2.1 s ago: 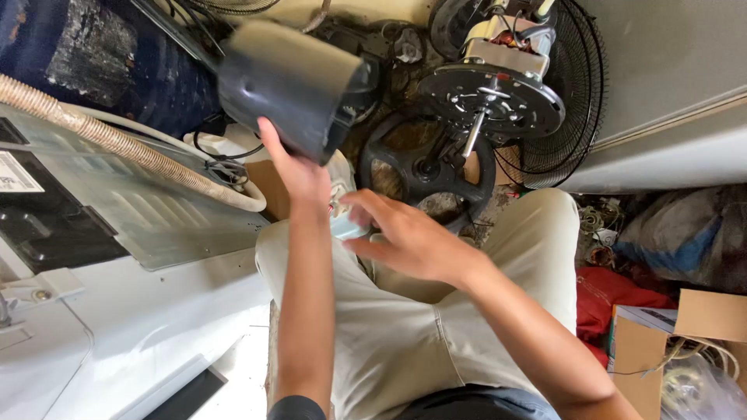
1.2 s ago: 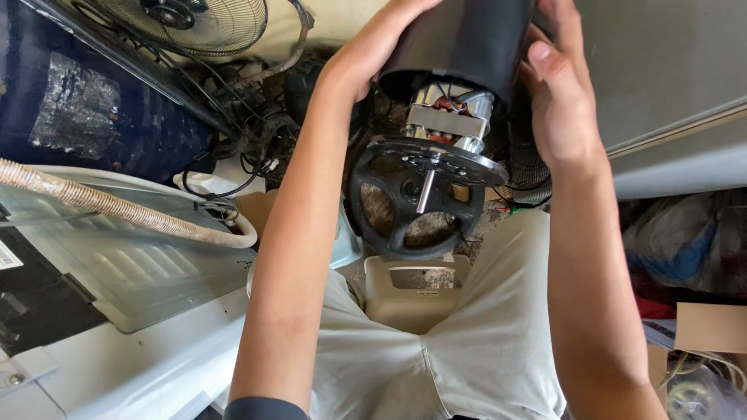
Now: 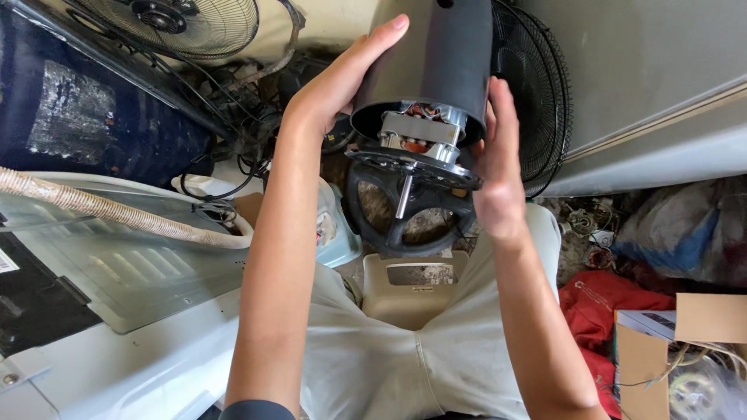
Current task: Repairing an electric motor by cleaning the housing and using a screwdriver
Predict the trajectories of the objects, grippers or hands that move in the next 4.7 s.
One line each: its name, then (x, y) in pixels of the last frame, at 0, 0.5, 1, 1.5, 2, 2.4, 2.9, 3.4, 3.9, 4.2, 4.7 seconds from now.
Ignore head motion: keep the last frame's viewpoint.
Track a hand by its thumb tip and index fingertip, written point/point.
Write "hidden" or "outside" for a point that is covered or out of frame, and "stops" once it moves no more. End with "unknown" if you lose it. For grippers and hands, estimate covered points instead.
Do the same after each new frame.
black cylindrical motor cover: (426, 61) (421, 76) (432, 76) (440, 68) (442, 82) (443, 83) (439, 92) (439, 91) (431, 87) (425, 92) (431, 95)
left hand: (403, 20)/(414, 44) (337, 123)/(355, 55) (329, 118)/(366, 87) (336, 124)/(368, 83) (332, 143)/(372, 102) (387, 161)/(375, 115) (383, 160)/(378, 123) (386, 154)/(387, 126) (381, 154)/(383, 129) (380, 157)/(392, 134) (370, 165)/(355, 111)
right hand: (482, 182)/(498, 85) (431, 175)/(494, 98) (429, 168)/(512, 94) (499, 114)/(510, 66) (491, 154)/(467, 109) (499, 159)/(469, 110) (448, 182)/(459, 156) (463, 180)/(458, 169) (467, 172)/(468, 139) (436, 191)/(479, 110) (441, 175)/(499, 123)

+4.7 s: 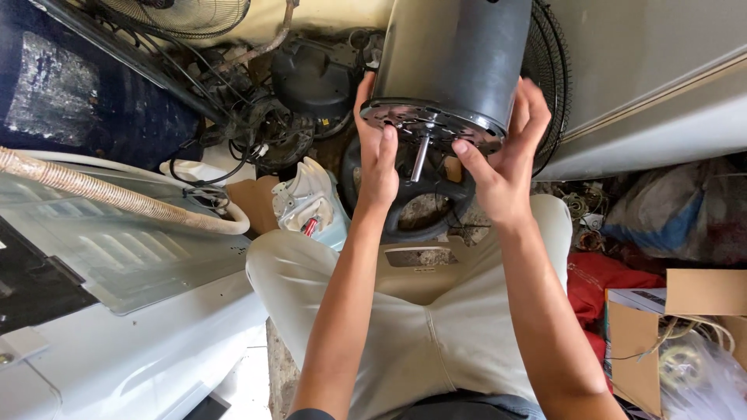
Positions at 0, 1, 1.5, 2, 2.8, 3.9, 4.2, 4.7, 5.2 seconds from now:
left hand: (388, 129)/(368, 76) (348, 106)/(374, 53) (373, 123)/(367, 70) (367, 132)/(360, 112) (358, 123)/(361, 90) (377, 127)/(365, 91) (379, 129)/(367, 94) (388, 131)/(366, 98) (412, 125)/(371, 68)
right hand: (459, 141)/(520, 85) (465, 135)/(522, 80) (466, 138)/(522, 91) (469, 138)/(523, 90) (478, 153)/(522, 93) (479, 140)/(524, 97) (482, 142)/(523, 102) (486, 142)/(524, 104) (476, 134)/(522, 93)

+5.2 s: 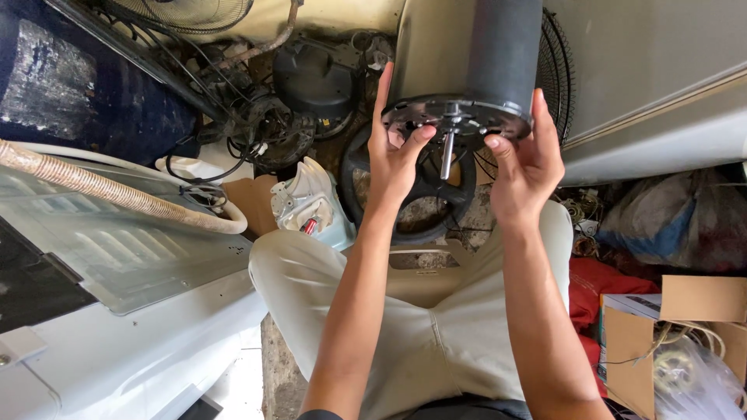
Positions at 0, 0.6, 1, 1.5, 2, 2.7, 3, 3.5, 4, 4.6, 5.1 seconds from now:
fan motor with round plate and shaft: (454, 120) (456, 119) (455, 121) (454, 120) (454, 122) (452, 140) (450, 145) (458, 147) (455, 135) stops
left hand: (431, 127)/(388, 69) (434, 127)/(387, 67) (438, 142)/(415, 106) (441, 137)/(419, 100) outside (401, 10)/(440, 10) (393, 17)/(429, 10) (404, 13)/(430, 9) (377, 31)/(408, 17) (402, 142)/(384, 118) (406, 137)/(382, 93)
right hand: (491, 138)/(540, 99) (466, 139)/(536, 94) (468, 138)/(540, 87) (456, 142)/(515, 90) (458, 146)/(491, 120) (458, 160)/(550, 119) (478, 150)/(510, 108) (484, 149)/(525, 89) (448, 140)/(510, 77) (447, 138)/(515, 74) (445, 136)/(512, 71)

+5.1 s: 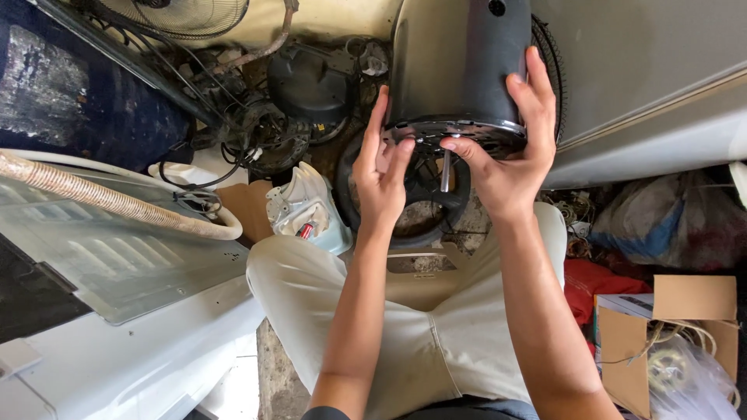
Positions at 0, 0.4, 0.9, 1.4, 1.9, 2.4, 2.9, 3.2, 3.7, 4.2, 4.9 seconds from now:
left hand: (406, 141)/(382, 99) (408, 140)/(385, 102) (411, 143)/(391, 104) (446, 147)/(409, 80) (443, 151)/(426, 126) (444, 151)/(430, 124) (438, 150)/(400, 118) (486, 169)/(396, 144) (486, 167)/(391, 146) (475, 171)/(409, 135) (372, 167)/(346, 146)
right hand: (445, 141)/(510, 77) (457, 155)/(538, 70) (459, 152)/(542, 81) (454, 144)/(539, 84) (459, 153)/(553, 77) (601, 20)/outside (555, 12)/(526, 45) (554, 15)/(521, 41) (558, 10)/(522, 43) (557, 10)/(519, 27) (536, 71)/(505, 74)

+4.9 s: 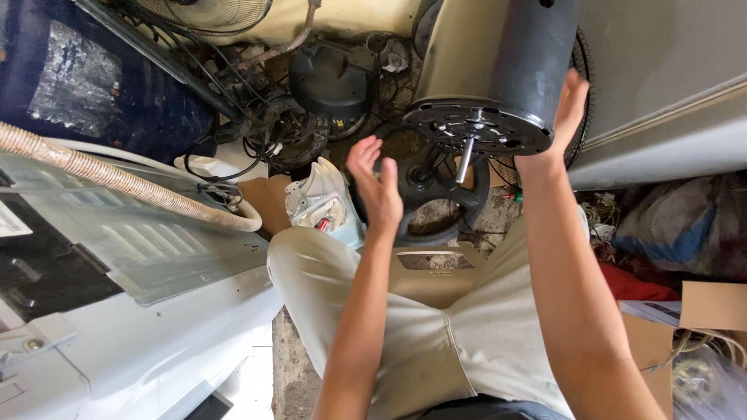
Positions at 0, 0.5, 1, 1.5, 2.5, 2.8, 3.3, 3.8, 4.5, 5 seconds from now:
red-handled screwdriver: (323, 223) (323, 223) (323, 223) (323, 223) (323, 223) (323, 222) (321, 220) (363, 214) (410, 229) (406, 230)
left hand: (392, 161)/(366, 140) (317, 211)/(324, 210) (349, 228)/(345, 218) (330, 228)/(325, 230) (331, 227)/(333, 225) (329, 224)/(326, 218) (327, 212)/(322, 216) (361, 221)/(367, 214) (324, 225)/(322, 231) (343, 238)/(336, 234)
right hand: (563, 64)/(530, 68) (436, 207)/(437, 210) (409, 239)/(411, 239) (411, 242)/(414, 244) (407, 241)/(409, 244) (407, 239)/(407, 241) (401, 237)/(402, 238) (359, 204)/(349, 219) (399, 221)/(402, 229) (394, 223)/(398, 229)

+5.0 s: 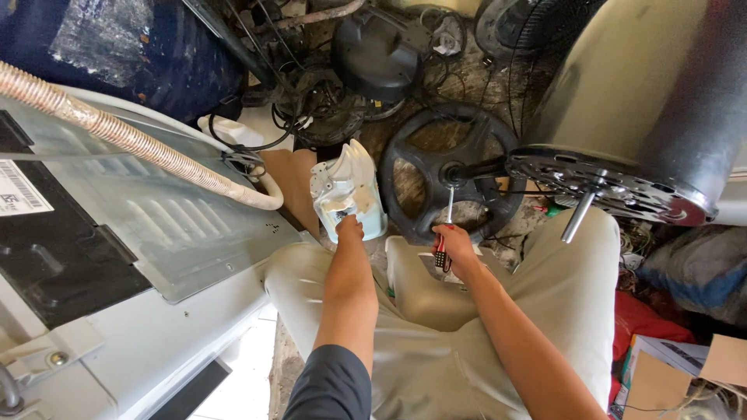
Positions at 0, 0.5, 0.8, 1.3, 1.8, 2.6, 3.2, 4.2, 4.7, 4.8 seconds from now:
red-handled screwdriver: (445, 237) (428, 208) (430, 171) (416, 193) (428, 210) (425, 210) (430, 208) (424, 210) stops
clear plastic parts container: (349, 205) (353, 185) (352, 160) (377, 229) (393, 243) (388, 244) (389, 243) (387, 246) stops
left hand: (366, 226)/(359, 219) (344, 201)/(347, 198) (337, 187)/(336, 170) (342, 241)/(339, 237) (398, 221)/(386, 218) (400, 231)/(383, 224) (358, 222)/(363, 233) (381, 237)/(383, 228) (379, 246)/(371, 237) (388, 230)/(361, 247)
right hand: (433, 228)/(436, 234) (414, 202)/(417, 206) (409, 171)/(417, 176) (405, 214)/(410, 195) (416, 230)/(420, 212) (414, 230)/(416, 214) (415, 228)/(420, 214) (411, 232)/(414, 218) stops

